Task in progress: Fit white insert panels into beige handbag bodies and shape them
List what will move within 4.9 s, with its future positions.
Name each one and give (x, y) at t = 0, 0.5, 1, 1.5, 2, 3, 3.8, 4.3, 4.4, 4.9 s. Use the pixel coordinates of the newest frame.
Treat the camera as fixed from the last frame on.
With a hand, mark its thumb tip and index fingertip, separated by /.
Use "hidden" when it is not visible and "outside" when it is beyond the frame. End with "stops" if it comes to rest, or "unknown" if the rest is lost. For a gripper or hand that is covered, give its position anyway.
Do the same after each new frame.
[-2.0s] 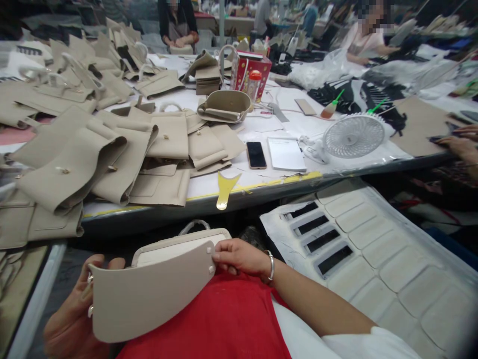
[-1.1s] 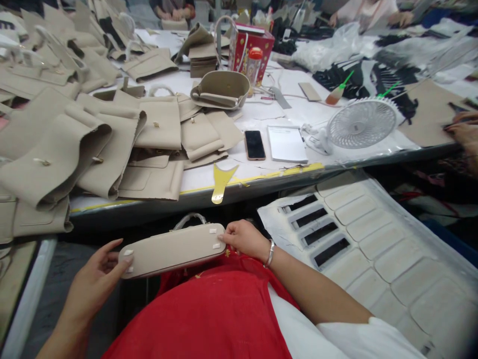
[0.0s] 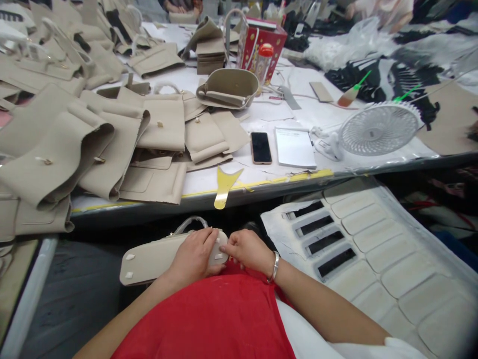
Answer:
beige oval base panel with metal studs: (172, 255) (170, 260) (167, 261) (169, 257) (167, 258) (161, 261) stops
beige handbag body: (170, 267) (169, 274) (164, 277) (167, 279) (164, 275) (159, 285) (156, 270) (156, 277) stops
left hand: (220, 263)/(219, 234) (220, 263)/(218, 236) (217, 269)/(213, 231) (105, 267)/(111, 275) (113, 266)/(113, 278) (112, 268)/(109, 280) (112, 269)/(110, 278) (113, 273)/(108, 280) stops
right hand: (221, 247)/(229, 256) (219, 250)/(229, 258) (220, 250)/(228, 258) (213, 245)/(223, 255) (209, 246)/(223, 254) (190, 246)/(201, 242) (117, 285)/(118, 253) (114, 289)/(118, 254) (112, 289)/(116, 254) (117, 289)/(117, 254)

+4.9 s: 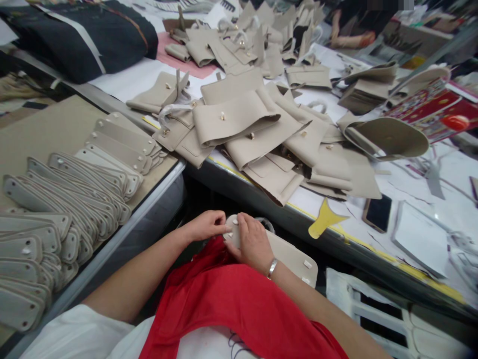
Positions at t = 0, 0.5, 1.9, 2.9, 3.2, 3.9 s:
beige oval base panel with metal studs: (275, 251) (281, 249) (264, 245) (266, 246) (263, 248) (277, 255)
beige handbag body: (269, 261) (273, 254) (259, 260) (263, 261) (261, 266) (270, 276)
left hand: (231, 229)/(222, 228) (231, 232)/(224, 228) (230, 236)/(226, 225) (255, 259)/(261, 229) (254, 262)/(261, 229) (264, 244)/(263, 232)
right hand: (228, 242)/(238, 216) (234, 243)/(244, 217) (259, 268)/(268, 232) (262, 263)/(271, 234) (264, 250)/(271, 238) (303, 262)/(300, 259)

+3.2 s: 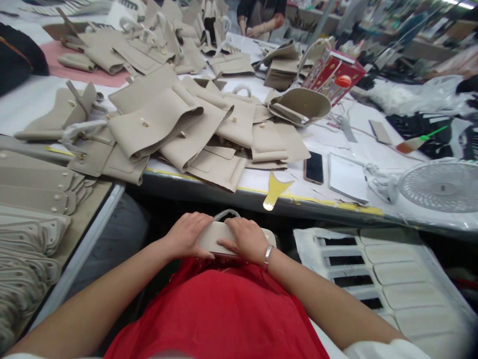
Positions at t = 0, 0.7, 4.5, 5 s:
beige oval base panel with metal studs: (219, 238) (233, 240) hidden hidden
beige handbag body: (220, 256) (230, 262) (275, 221) (101, 234)
left hand: (213, 256)/(213, 222) (217, 235)/(217, 224) unknown
right hand: (218, 240)/(225, 226) (256, 236)/(256, 234) (279, 260)/(279, 258) (172, 280)/(171, 235)

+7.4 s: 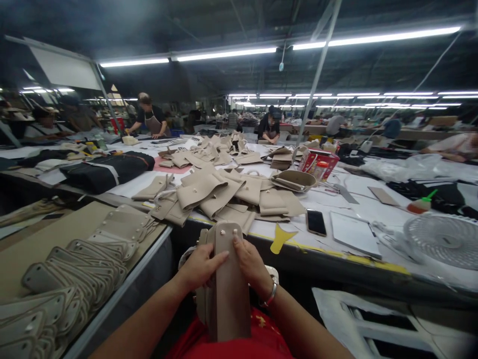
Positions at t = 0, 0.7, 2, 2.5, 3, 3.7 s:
beige oval base panel with metal studs: (232, 284) (226, 280) (245, 285) (242, 290) (237, 284) (239, 284)
beige handbag body: (208, 287) (210, 283) (217, 284) (214, 290) (215, 289) (214, 283)
left hand: (227, 254)/(223, 260) (220, 255)/(218, 261) (217, 233)/(225, 224) (236, 251)/(232, 253) (231, 243)/(230, 247) (235, 273)/(229, 282)
right hand: (234, 237)/(228, 249) (228, 247)/(234, 260) (251, 235)/(242, 241) (247, 236)/(235, 240) (238, 258)/(248, 267) (244, 254)/(240, 266)

